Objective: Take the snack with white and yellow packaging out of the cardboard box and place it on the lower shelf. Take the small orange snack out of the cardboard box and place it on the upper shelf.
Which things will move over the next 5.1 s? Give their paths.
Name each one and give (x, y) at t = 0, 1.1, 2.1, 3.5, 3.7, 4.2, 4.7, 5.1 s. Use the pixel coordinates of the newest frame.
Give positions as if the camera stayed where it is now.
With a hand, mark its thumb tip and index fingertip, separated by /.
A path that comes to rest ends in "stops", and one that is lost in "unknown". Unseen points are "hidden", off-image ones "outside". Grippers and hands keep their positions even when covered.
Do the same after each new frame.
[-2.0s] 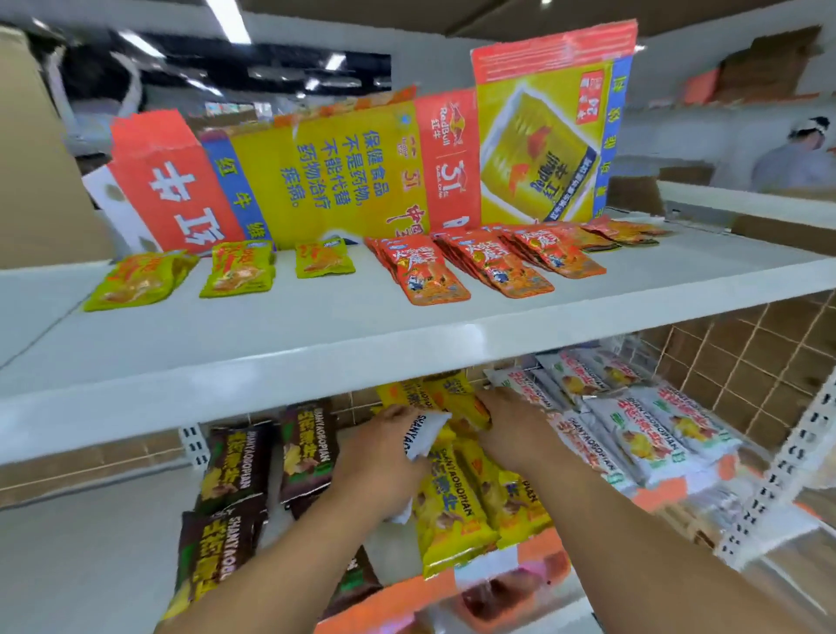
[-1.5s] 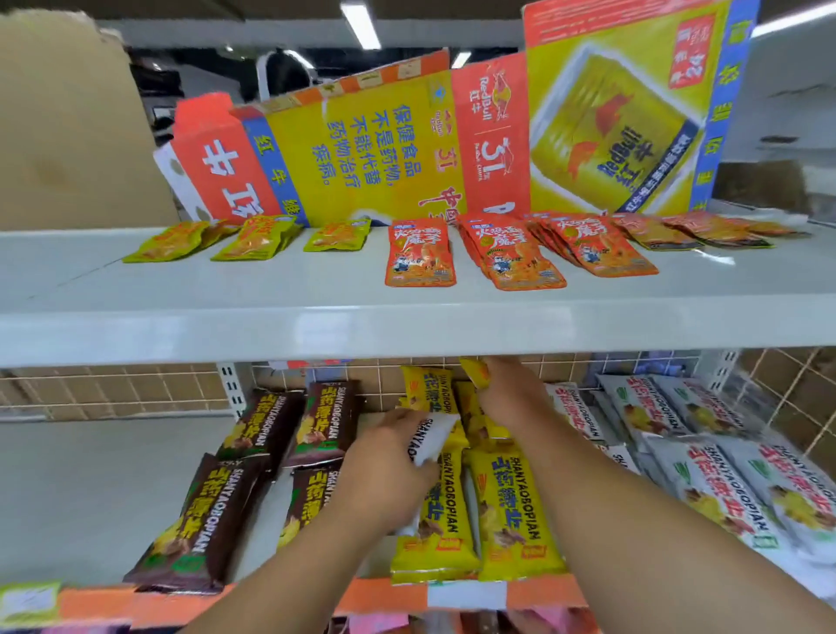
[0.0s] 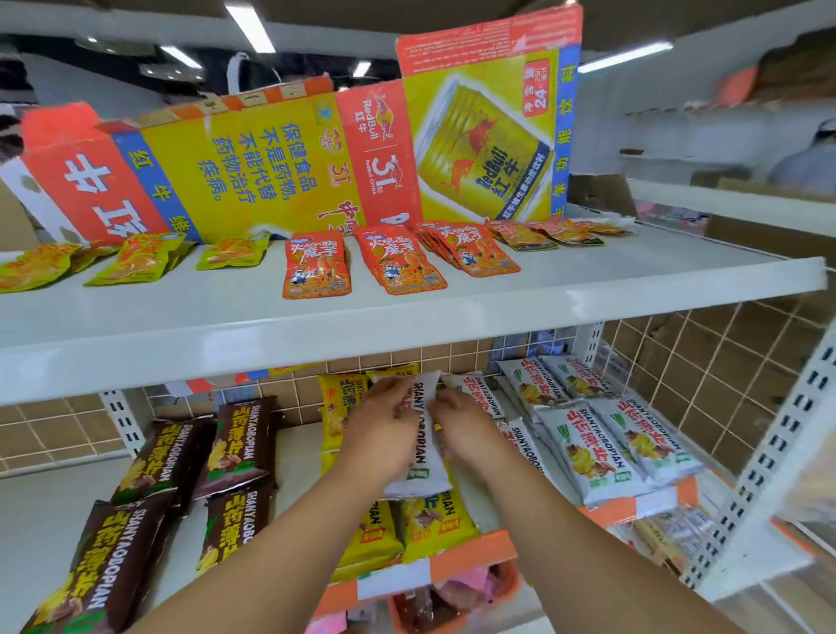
white and yellow snack bag: (421, 438) (487, 415) (466, 390) (476, 391) (476, 391) (476, 391) hidden hidden
left hand: (402, 411)/(419, 383) (458, 426)/(469, 406) (460, 451)/(430, 407) (459, 448)/(432, 406) (450, 452)/(422, 404) (162, 547)/(119, 459) unknown
right hand: (432, 406)/(422, 415) (477, 443)/(501, 401) (476, 383)/(469, 362) (467, 418)/(487, 377) (468, 424)/(488, 381) (216, 516)/(252, 443) unknown

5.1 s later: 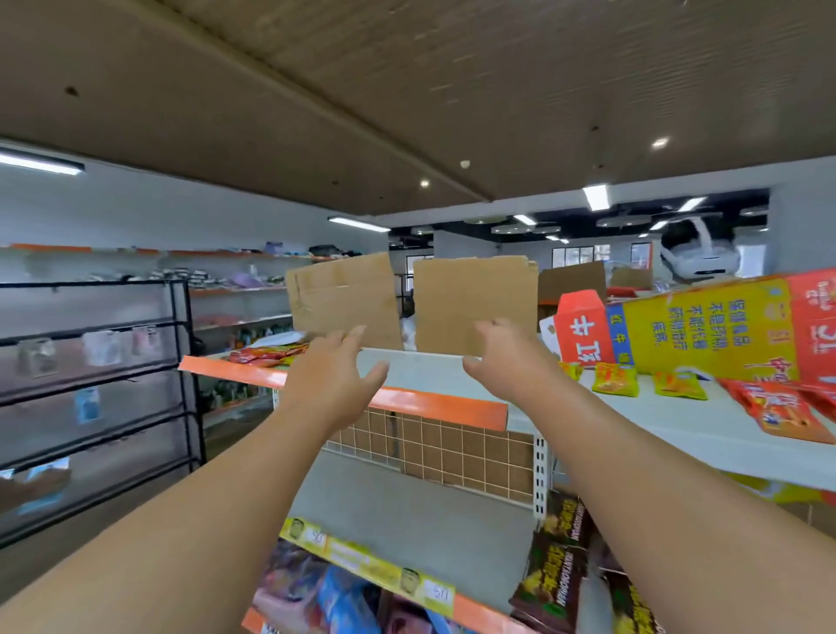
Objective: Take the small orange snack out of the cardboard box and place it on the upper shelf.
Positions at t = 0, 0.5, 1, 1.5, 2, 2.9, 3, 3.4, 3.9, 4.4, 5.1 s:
white and yellow snack bag: (277, 340) (277, 340) (277, 340) (277, 340) (277, 340) (300, 339) (300, 339) (307, 315) (343, 326) (351, 353) (355, 350)
left hand: (382, 356)/(360, 322) (410, 336)/(392, 310) (372, 334)/(357, 316) (319, 333)/(316, 321) (271, 333)/(271, 327) (297, 346)/(299, 336) (297, 345)/(297, 335) (302, 295)/(307, 293) (312, 327)/(315, 318) (306, 351)/(314, 342) (296, 327)/(298, 322)
right hand: (469, 354)/(477, 329) (461, 329)/(465, 316) (426, 326)/(426, 319) (362, 322)/(364, 317) (306, 332)/(312, 325) (313, 337)/(320, 332) (314, 338)/(321, 333) (300, 316)/(314, 290) (333, 324)/(336, 306) (332, 351)/(338, 352) (338, 344)/(344, 349)

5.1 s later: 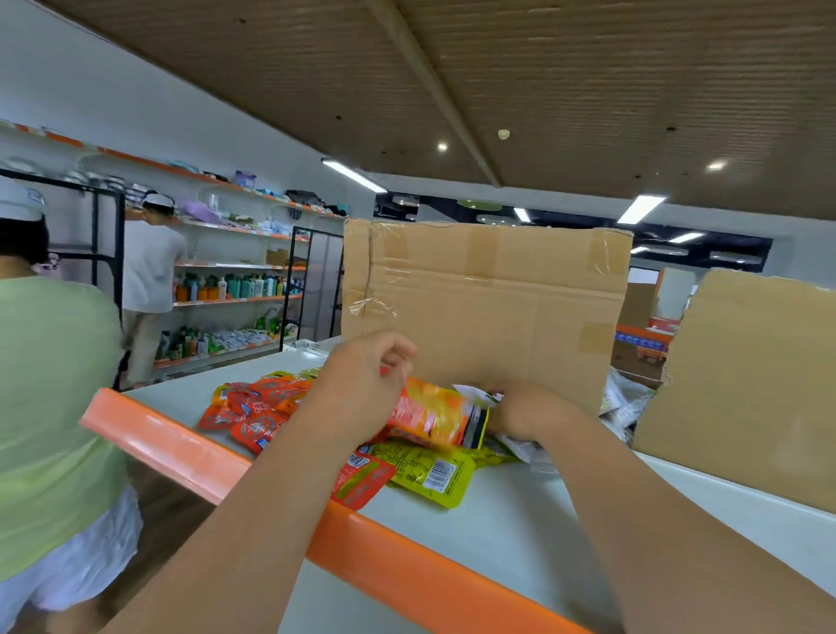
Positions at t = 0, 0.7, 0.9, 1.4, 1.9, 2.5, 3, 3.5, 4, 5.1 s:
white and yellow snack bag: (507, 426) (507, 434) (506, 439) (660, 510) hidden hidden hidden hidden hidden hidden
small orange snack packet: (435, 414) (450, 454) (452, 464) (490, 438) outside hidden hidden hidden hidden hidden
left hand: (409, 366)/(420, 357) (476, 463)/(456, 421) (472, 464)/(443, 436) (514, 476)/(508, 417) outside unknown
right hand: (476, 408)/(483, 419) (485, 431)/(486, 425) (477, 433)/(486, 435) (600, 475)/(597, 462) outside unknown

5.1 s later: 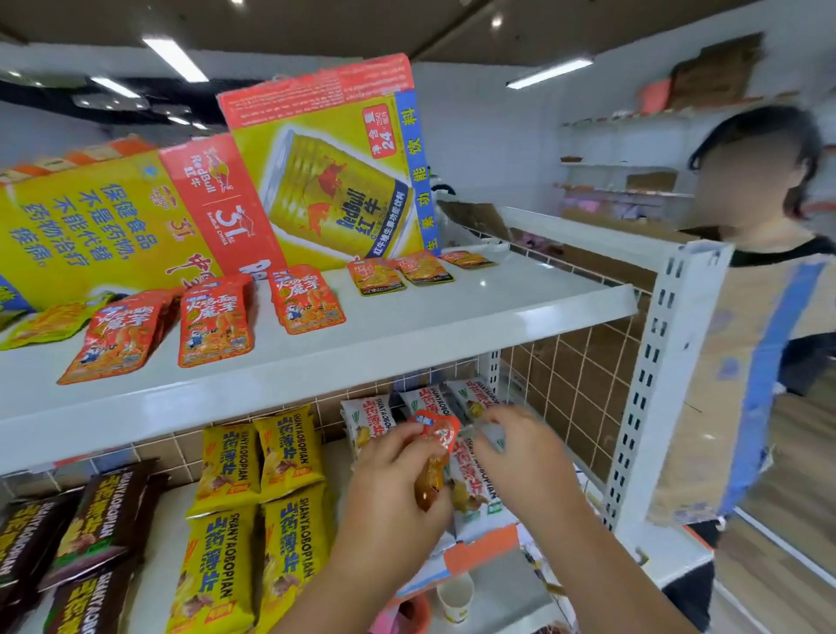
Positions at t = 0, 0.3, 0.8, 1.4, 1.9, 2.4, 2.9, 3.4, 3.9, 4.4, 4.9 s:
small orange snack packet: (434, 460) (539, 387) (452, 244) (405, 183) (358, 219) (383, 201) (460, 228) (456, 240) (454, 241) (459, 243) (464, 252)
left hand: (443, 495)/(444, 455) (535, 432)/(542, 378) (460, 298)/(453, 229) (380, 236)/(415, 178) (297, 223)/(305, 208) (298, 220)/(304, 209) (307, 234)/(312, 227) (306, 245)/(314, 243) (303, 245)/(312, 247) (302, 251)/(311, 253) (302, 250)/(309, 253)
right hand: (477, 429)/(477, 418) (552, 354)/(551, 340) (462, 262)/(450, 252) (402, 232)/(408, 220) (360, 241)/(388, 239) (391, 223)/(411, 233) (454, 243)/(478, 236) (457, 253)/(473, 248) (456, 248)/(474, 241) (458, 255)/(475, 247) (458, 238)/(479, 243)

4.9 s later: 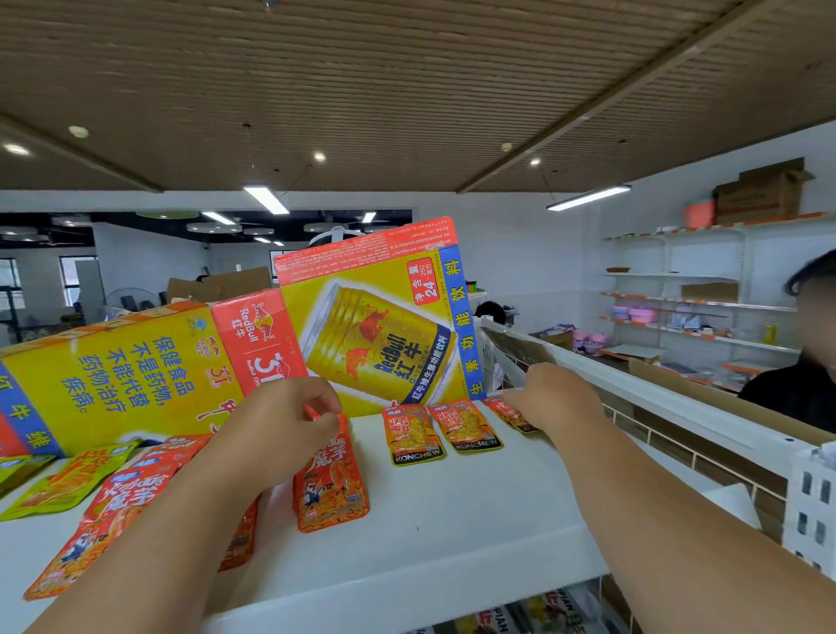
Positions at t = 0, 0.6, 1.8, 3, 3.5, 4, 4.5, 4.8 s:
left hand: (329, 414)/(336, 419) (351, 407)/(352, 378) (201, 519)/(220, 465) (202, 507)/(222, 465) (212, 534)/(226, 477) (201, 528)/(225, 475) (194, 522)/(224, 473) (255, 495)/(279, 462)
right hand: (504, 390)/(530, 396) (461, 378)/(467, 368) (303, 475)/(326, 472) (288, 473)/(318, 463) (266, 414)/(247, 413) (251, 447)/(251, 462) (253, 425)/(252, 420) (322, 403)/(313, 407)

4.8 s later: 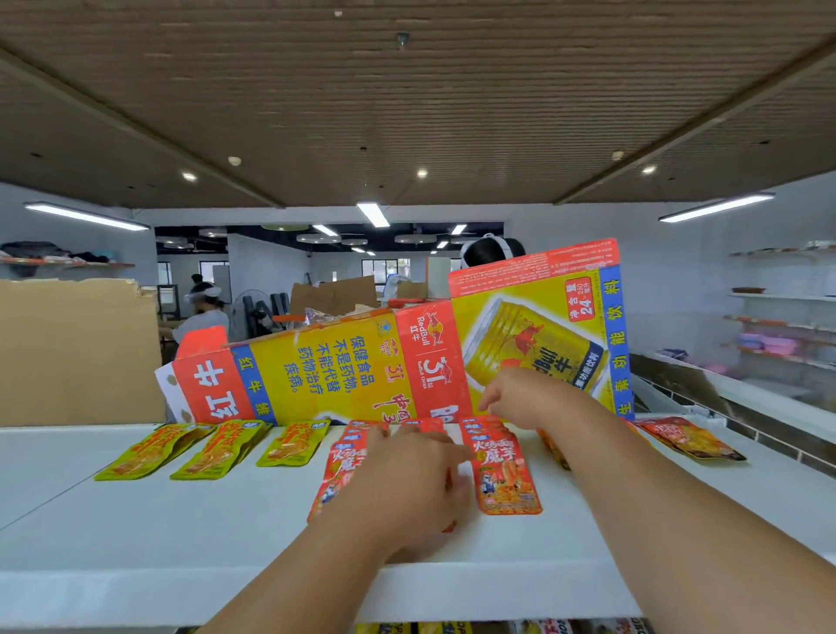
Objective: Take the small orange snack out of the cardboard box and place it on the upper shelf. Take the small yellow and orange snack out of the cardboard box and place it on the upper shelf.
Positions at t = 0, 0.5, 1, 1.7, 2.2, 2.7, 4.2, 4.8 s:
left hand: (466, 476)/(473, 451) (516, 484)/(516, 443) (519, 483)/(516, 443) (361, 431)/(356, 389) (43, 439)/(65, 385) outside outside outside
right hand: (491, 405)/(478, 408) (497, 426)/(493, 426) (496, 425)/(490, 435) (451, 390)/(448, 391) (219, 390)/(226, 394) outside outside outside

